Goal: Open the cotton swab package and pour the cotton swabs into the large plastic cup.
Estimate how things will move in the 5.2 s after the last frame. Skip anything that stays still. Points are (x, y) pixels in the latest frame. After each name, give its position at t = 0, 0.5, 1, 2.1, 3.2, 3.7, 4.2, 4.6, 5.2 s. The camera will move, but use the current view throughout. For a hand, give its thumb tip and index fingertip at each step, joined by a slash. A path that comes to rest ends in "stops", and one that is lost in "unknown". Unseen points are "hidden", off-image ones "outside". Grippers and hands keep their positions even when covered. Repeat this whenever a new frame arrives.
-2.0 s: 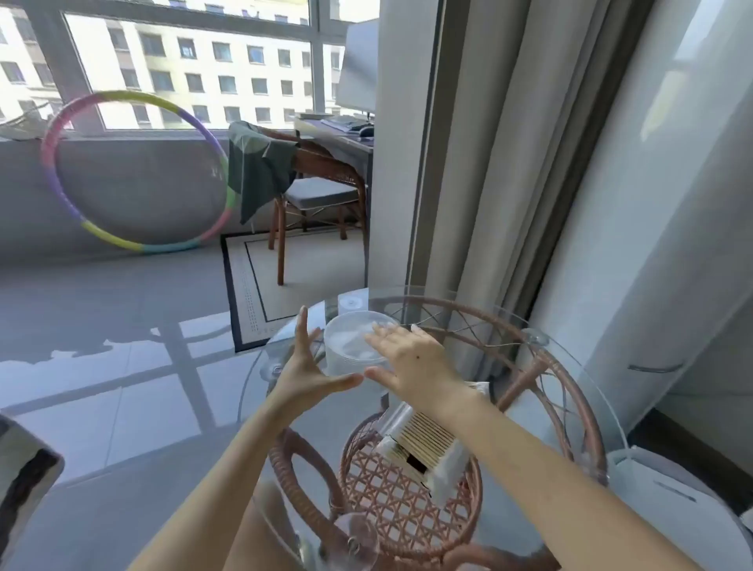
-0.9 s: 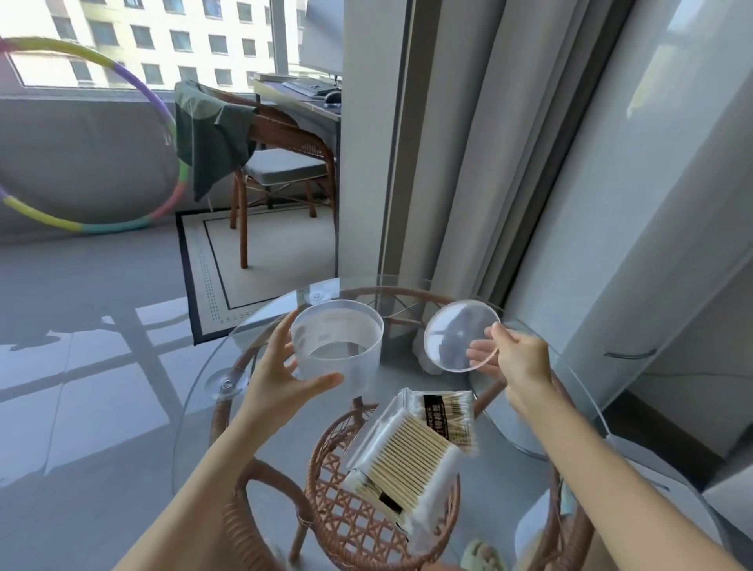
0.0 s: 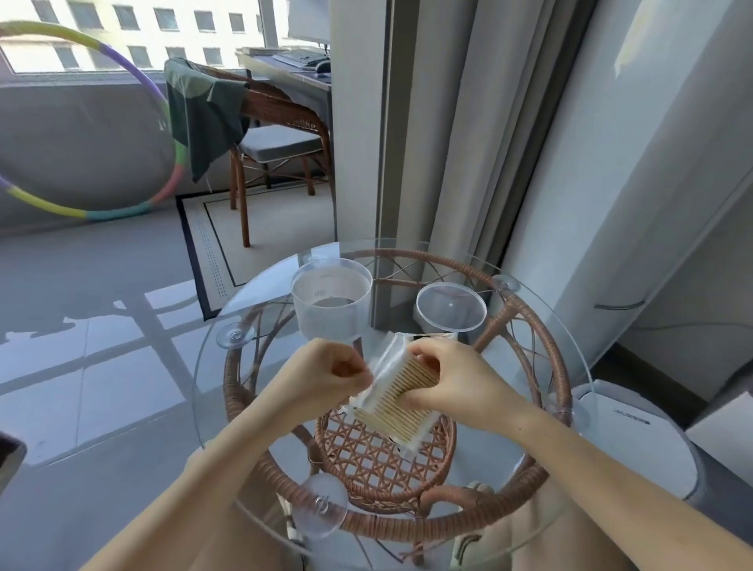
cotton swab package: (397, 394) (462, 439) (469, 434) (480, 437) (533, 390) (525, 399) (552, 391) stops
cotton swab package: hidden (372, 384) (372, 384) (372, 384) (372, 384) (401, 403) (393, 398) (424, 418) (425, 416)
left hand: (374, 374)/(373, 383) (486, 418)/(473, 423) (487, 408)/(474, 421) (483, 412)/(483, 427) (475, 381)/(458, 405) (397, 404)/(372, 359) (383, 407)/(379, 411) (436, 381)/(424, 391) (445, 409)/(427, 410)
right hand: (396, 395)/(392, 358) (459, 379)/(462, 412) (467, 395)/(463, 411) (470, 401)/(468, 416) (547, 360)/(565, 373) (502, 362)/(512, 368) (425, 406)/(426, 437) (427, 399)/(434, 419) (422, 392)/(435, 414)

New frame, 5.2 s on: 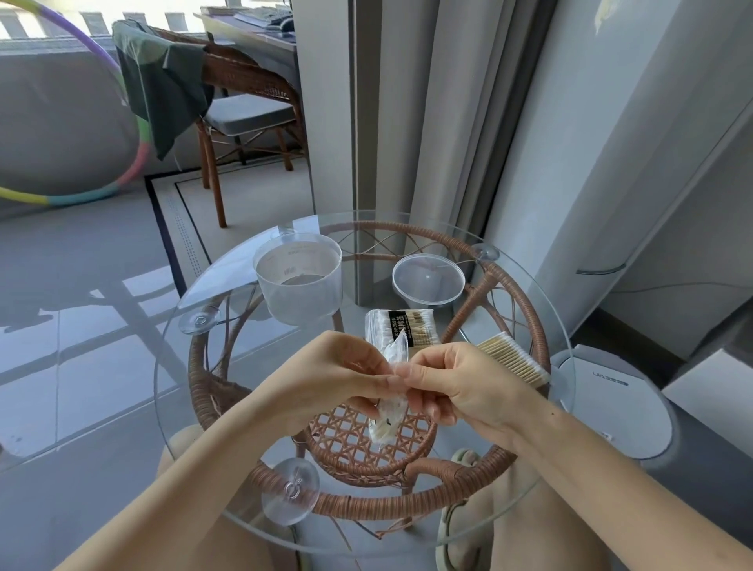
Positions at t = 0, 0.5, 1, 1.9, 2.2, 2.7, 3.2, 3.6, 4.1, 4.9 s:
cotton swab package: (391, 394) (394, 396) (400, 383) (340, 349) (325, 344) (303, 353) stops
cotton swab package: (401, 327) (401, 327) (401, 327) (395, 334) (394, 332) (417, 370) (421, 387) (426, 393) (421, 392) (429, 398)
left hand: (413, 385)/(397, 387) (407, 386)/(398, 394) (387, 380)/(385, 389) (353, 384)/(335, 335) (333, 377)/(322, 306) (409, 347)/(397, 371) (423, 363)/(414, 374) (425, 351)/(429, 381) (431, 363)/(425, 382) (436, 362)/(430, 382)
right hand: (390, 369)/(404, 391) (392, 371)/(406, 394) (406, 362)/(425, 377) (384, 361)/(382, 297) (400, 345)/(378, 290) (399, 405)/(406, 322) (400, 401)/(428, 378) (415, 367)/(424, 382) (418, 372)/(417, 381) (429, 382)/(429, 394)

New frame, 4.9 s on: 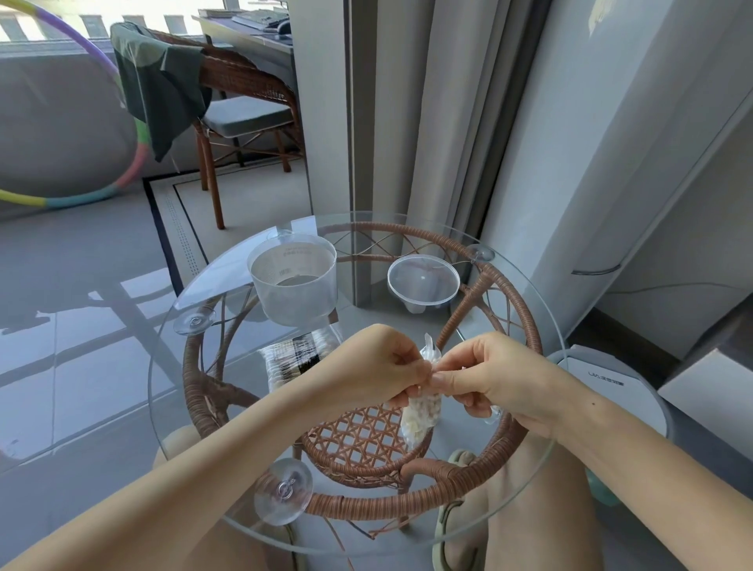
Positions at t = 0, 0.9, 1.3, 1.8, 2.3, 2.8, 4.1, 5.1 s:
large clear plastic cup: (293, 279) (293, 279) (293, 279) (293, 279) (330, 283) (384, 318) (401, 325) (406, 295)
cotton swab package: (421, 398) (430, 375) (413, 332) (399, 294) (438, 288) (456, 276) (423, 320) (434, 298)
left hand: (428, 361)/(423, 382) (402, 358)/(394, 363) (443, 365)/(429, 302) (373, 267)/(357, 231) (284, 277)/(298, 247) (380, 302)/(377, 253) (416, 371)/(404, 252) (409, 338)/(405, 246)
right hand: (421, 382)/(421, 394) (458, 355)/(478, 373) (441, 313)/(439, 329) (372, 319)/(377, 280) (415, 318)/(434, 266) (443, 307)/(438, 254) (439, 309)/(414, 306) (453, 329)/(444, 308)

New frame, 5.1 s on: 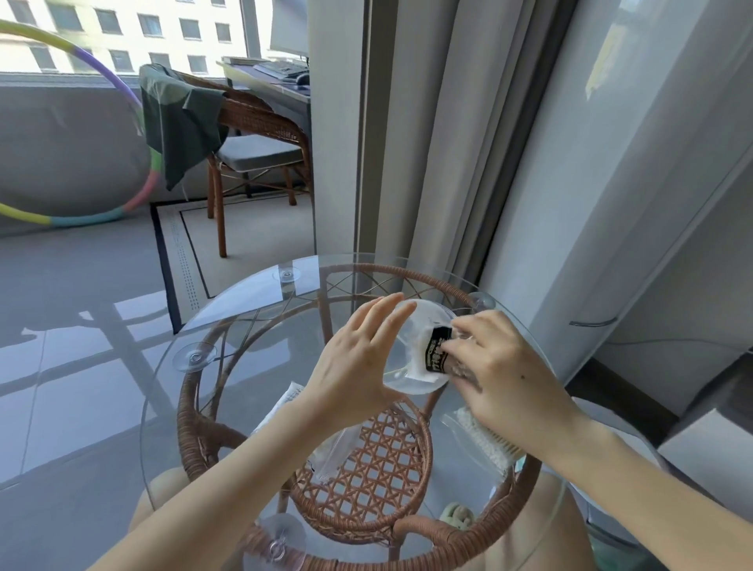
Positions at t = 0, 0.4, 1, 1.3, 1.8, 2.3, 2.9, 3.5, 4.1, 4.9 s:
large clear plastic cup: (412, 347) (413, 344) (415, 343) (414, 340) (405, 373) (402, 391) stops
cotton swab package: (439, 351) (437, 355) (445, 350) (441, 350) (447, 345) (443, 312) (447, 322) (437, 333) (431, 330) (423, 341)
left hand: (412, 390)/(413, 298) (413, 389)/(412, 290) (417, 388)/(418, 294) (412, 389)/(414, 290) (409, 402)/(405, 308) (418, 305)/(374, 286) (425, 367)/(416, 297) (435, 376)/(422, 308) (444, 360)/(431, 331) (433, 363)/(423, 324)
right hand: (457, 384)/(449, 363) (450, 366)/(442, 350) (452, 310)/(465, 333) (454, 310)/(469, 344) (457, 310)/(457, 327) (465, 312)/(458, 320) (475, 318)/(461, 321) (428, 315)/(434, 316) (431, 338)/(421, 287) (427, 341)/(438, 336)

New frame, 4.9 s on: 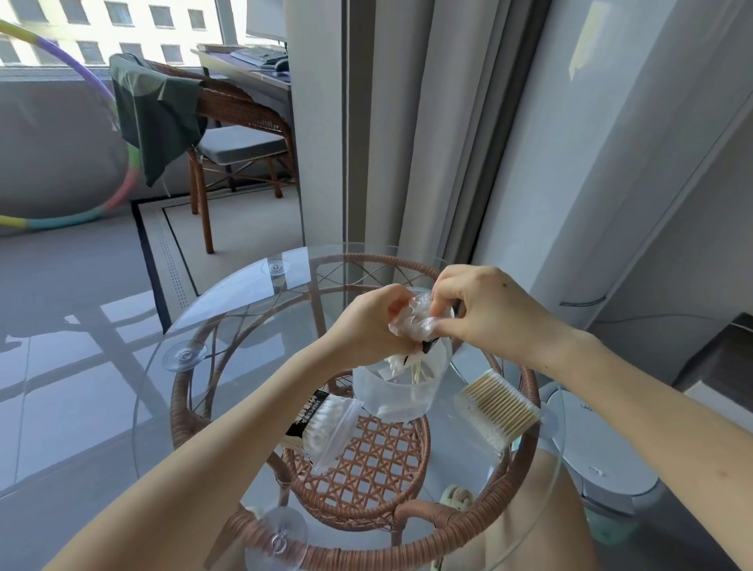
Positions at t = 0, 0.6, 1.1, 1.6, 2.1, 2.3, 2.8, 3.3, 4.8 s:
cotton swab package: (416, 327) (426, 345) (428, 342) (427, 355) (429, 347) (430, 347) (436, 339) (441, 332) (434, 317)
left hand: (427, 349)/(416, 310) (405, 381)/(414, 350) (404, 387)/(426, 343) (406, 379)/(418, 332) (414, 382)/(426, 354) (412, 387)/(426, 355) (417, 399)/(425, 362) (409, 385)/(412, 366) (423, 386)/(424, 359)
right hand: (420, 327)/(431, 321) (444, 326)/(443, 325) (426, 314)/(426, 303) (436, 339)/(446, 337) (423, 311)/(424, 311) (424, 307)/(428, 307) (435, 294)/(437, 292) (444, 291)/(446, 288) (456, 296)/(449, 286)

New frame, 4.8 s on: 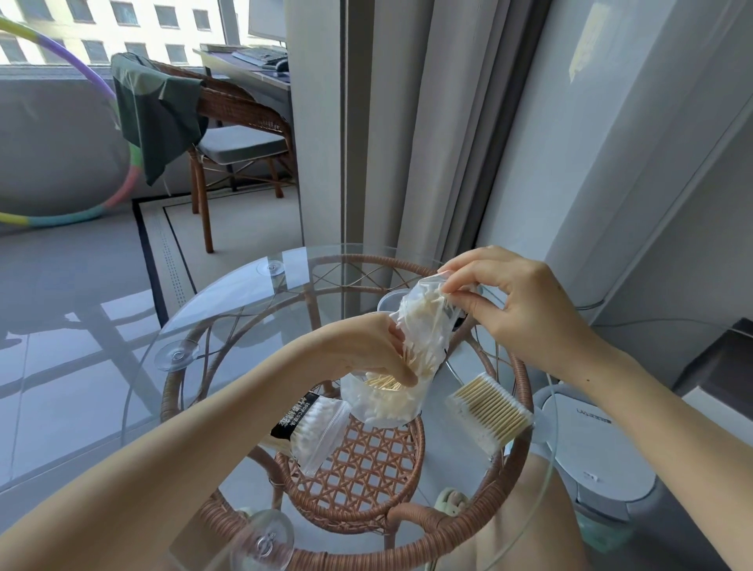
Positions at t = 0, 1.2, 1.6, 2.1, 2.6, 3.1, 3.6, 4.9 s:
cotton swab package: (426, 319) (431, 312) (446, 299) (434, 302) (444, 285) (430, 301) (421, 295) (413, 301)
left hand: (414, 388)/(416, 361) (428, 352)/(409, 362) (411, 368)/(421, 337) (428, 344)/(421, 344) (425, 331)/(411, 309) (401, 314)/(405, 305) (403, 302)/(412, 301) (388, 280)/(384, 303)
right hand: (447, 299)/(440, 288) (434, 268)/(434, 273) (460, 249)/(457, 253) (451, 248)/(453, 263) (462, 243)/(464, 256) (451, 286)/(442, 279) (444, 300)/(452, 293) (417, 277)/(415, 256)

